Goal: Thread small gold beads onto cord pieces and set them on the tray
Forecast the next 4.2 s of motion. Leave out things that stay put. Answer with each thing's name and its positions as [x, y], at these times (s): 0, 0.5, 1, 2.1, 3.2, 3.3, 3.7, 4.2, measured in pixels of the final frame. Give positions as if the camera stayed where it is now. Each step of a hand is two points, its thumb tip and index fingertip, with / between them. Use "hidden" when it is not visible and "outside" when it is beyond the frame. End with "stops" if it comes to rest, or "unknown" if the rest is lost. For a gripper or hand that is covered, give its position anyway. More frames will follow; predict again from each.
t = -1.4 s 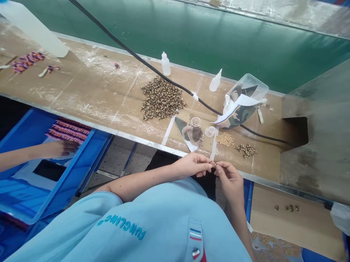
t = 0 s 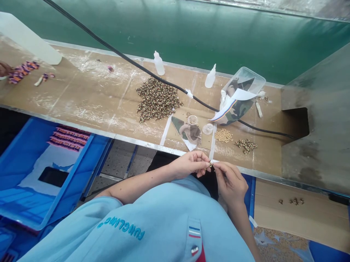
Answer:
left hand: [214, 164]/[207, 163] [211, 165]/[206, 166] [208, 167]/[207, 168] [206, 166]/[208, 165] [208, 164]/[206, 164] [210, 164]/[206, 163] [206, 166]/[209, 170] [208, 170]/[208, 169]

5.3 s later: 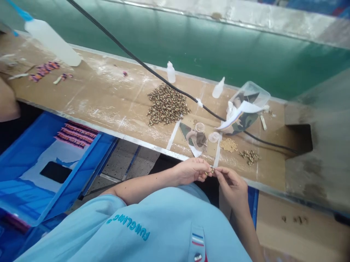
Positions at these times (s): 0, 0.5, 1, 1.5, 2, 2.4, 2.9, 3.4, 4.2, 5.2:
small gold bead piece: [212, 170] [212, 171] [212, 172] [214, 170] [214, 169] [215, 168] [204, 153] [200, 150] stops

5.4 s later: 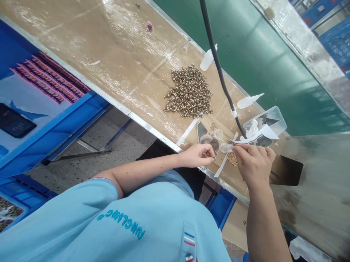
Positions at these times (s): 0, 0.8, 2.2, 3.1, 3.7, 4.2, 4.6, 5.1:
small gold bead piece: [215, 157] [215, 158] [221, 164] [225, 174] stops
left hand: [213, 162]/[212, 158] [213, 161]/[211, 158] [225, 168]/[216, 162] [231, 178]/[219, 171] [228, 179]/[219, 172] [221, 175]/[219, 171] stops
right hand: [236, 147]/[234, 150] [237, 147]/[234, 150] [233, 170]/[228, 168] [227, 178]/[225, 176] [227, 178]/[224, 176] [225, 179]/[223, 174] stops

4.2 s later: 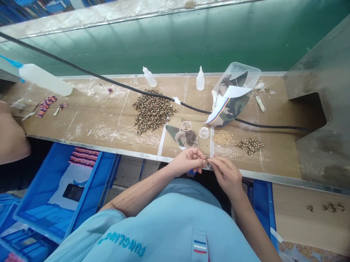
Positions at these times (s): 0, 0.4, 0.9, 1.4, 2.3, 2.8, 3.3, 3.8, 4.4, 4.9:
left hand: [206, 163]/[203, 159] [205, 162]/[203, 159] [206, 162]/[204, 158] [206, 161]/[203, 158] [204, 160]/[203, 157] [204, 160]/[203, 157] [205, 160]/[203, 156] [206, 160]/[203, 157] [208, 163]/[204, 163] [204, 169]/[206, 174]
right hand: [213, 164]/[207, 161] [213, 163]/[208, 160] [213, 162]/[207, 160] [212, 164]/[206, 159] [211, 164]/[206, 159] [212, 162]/[207, 159] [212, 162]/[207, 158] [211, 165]/[205, 161] [212, 166]/[210, 162] [212, 169]/[211, 169]

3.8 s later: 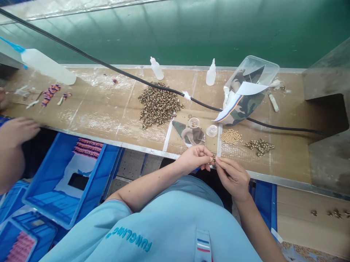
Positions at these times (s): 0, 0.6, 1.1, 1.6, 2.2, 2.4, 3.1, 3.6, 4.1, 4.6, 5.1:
small gold bead piece: [214, 158] [215, 163] [217, 167] [218, 169] [216, 169] [216, 167] [215, 169] [216, 170] [219, 169] [223, 168] [277, 165]
left hand: [214, 160]/[210, 156] [216, 163]/[211, 162] [212, 169]/[213, 173] [213, 171]/[212, 174] [213, 170]/[209, 176] [213, 166]/[211, 169] [216, 166]/[210, 159] [215, 168]/[210, 158] [220, 168]/[212, 160] [223, 169]/[216, 159] [216, 164]/[213, 160]
right hand: [218, 165]/[213, 160] [220, 166]/[218, 161] [219, 169]/[219, 168] [220, 170]/[219, 170] [218, 168]/[220, 172] [220, 166]/[221, 170] [222, 170]/[216, 164] [222, 171]/[215, 168] [219, 172]/[218, 162] [224, 169]/[222, 165] [280, 165]/[279, 162]

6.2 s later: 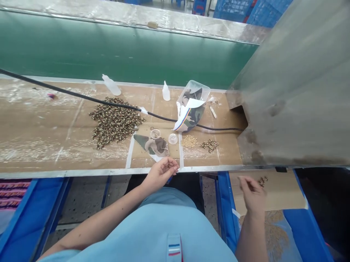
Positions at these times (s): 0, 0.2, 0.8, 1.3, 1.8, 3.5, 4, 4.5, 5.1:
small gold bead piece: [253, 180] [260, 185] [260, 185] [260, 185] [260, 185] hidden hidden hidden hidden
small bunch of gold bead pieces: [209, 145] [209, 145] [210, 146] [216, 143] [217, 142] [260, 177] [256, 180] stops
right hand: [239, 176]/[239, 177] [208, 158]/[215, 148] [203, 143]/[205, 145] [207, 136]/[213, 141] [209, 134]/[214, 140] [263, 168]/[263, 173] [230, 177]/[230, 179] [195, 151]/[194, 152] [194, 149]/[194, 150]

